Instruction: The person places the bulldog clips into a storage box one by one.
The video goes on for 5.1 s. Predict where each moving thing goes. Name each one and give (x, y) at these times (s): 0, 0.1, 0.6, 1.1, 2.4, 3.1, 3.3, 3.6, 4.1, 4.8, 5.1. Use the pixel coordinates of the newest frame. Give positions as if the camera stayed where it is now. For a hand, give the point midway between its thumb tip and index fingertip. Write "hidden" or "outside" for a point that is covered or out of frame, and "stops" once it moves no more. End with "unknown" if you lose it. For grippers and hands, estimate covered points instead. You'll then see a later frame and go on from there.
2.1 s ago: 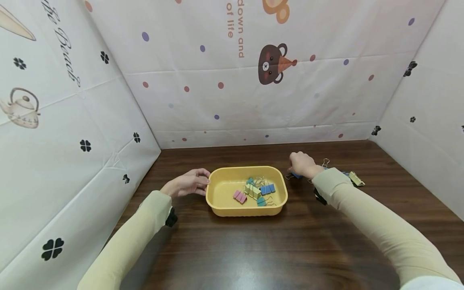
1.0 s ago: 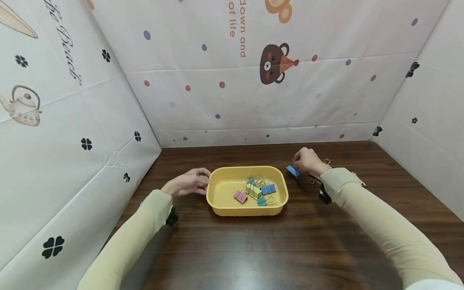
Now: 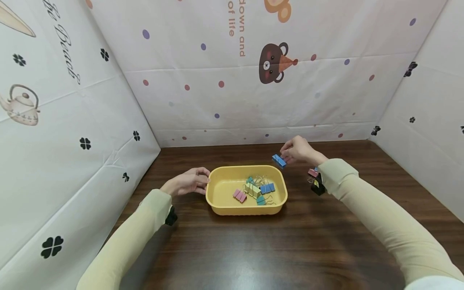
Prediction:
blue bulldog clip: (279, 160) (277, 161) (269, 161) (260, 164) (237, 177) (233, 180) (232, 181) (230, 189) (229, 196) stops
right hand: (284, 153) (282, 153) (273, 153) (264, 156) (240, 168) (236, 170) (235, 171) (236, 172) (262, 156) (299, 147) (310, 148)

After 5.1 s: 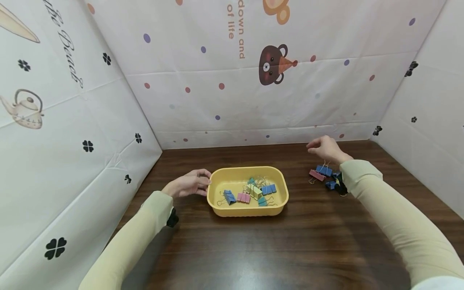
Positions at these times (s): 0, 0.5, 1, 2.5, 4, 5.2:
blue bulldog clip: (324, 171) (324, 171) (323, 171) (313, 164) (280, 158) (250, 168)
right hand: (311, 149) (323, 157) (325, 161) (319, 153) (284, 147) (250, 157)

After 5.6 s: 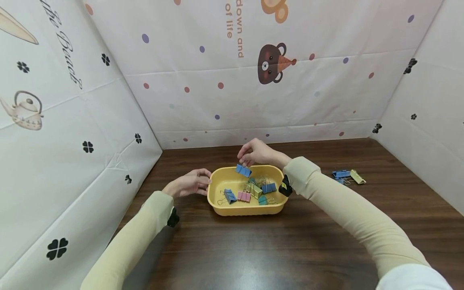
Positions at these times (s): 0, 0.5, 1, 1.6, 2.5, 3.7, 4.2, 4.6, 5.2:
blue bulldog clip: (243, 170) (240, 171) (236, 175) (230, 186) stops
pink bulldog clip: hidden hidden hidden hidden (316, 174) (306, 168) (297, 161) (291, 159) (280, 160)
right hand: (242, 159) (237, 161) (236, 163) (262, 152) (311, 168) (313, 161) (305, 153) (299, 151) (287, 151)

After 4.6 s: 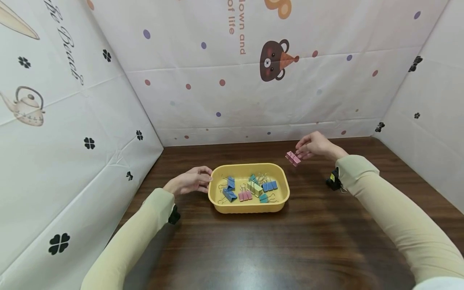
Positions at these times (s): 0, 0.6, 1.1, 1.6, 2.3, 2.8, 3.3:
pink bulldog clip: (293, 158) (281, 158) (274, 159) (264, 161) (253, 164) (248, 167) (239, 176)
right hand: (300, 150) (288, 149) (281, 150) (271, 151) (259, 154) (252, 158) (255, 157)

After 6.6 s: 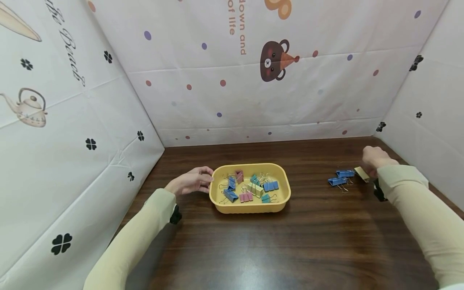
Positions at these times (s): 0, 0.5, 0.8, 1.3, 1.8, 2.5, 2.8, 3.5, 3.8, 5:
yellow bulldog clip: hidden hidden hidden (330, 159) (318, 158) (303, 157) (297, 157) (281, 160) (275, 164) (275, 196)

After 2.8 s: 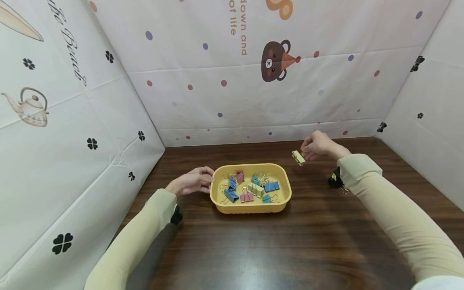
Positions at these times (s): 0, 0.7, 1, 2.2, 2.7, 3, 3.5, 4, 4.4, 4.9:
yellow bulldog clip: (298, 157) (282, 161) (276, 165) (276, 196) stops
blue bulldog clip: (347, 174) (347, 174) (347, 174) (347, 174) (347, 174) (347, 174) (347, 174) (335, 166) (323, 158) (310, 154)
right hand: (304, 150) (288, 152) (280, 156) (322, 153) (342, 164) (347, 168) (348, 168) (339, 163) (330, 161) (315, 156)

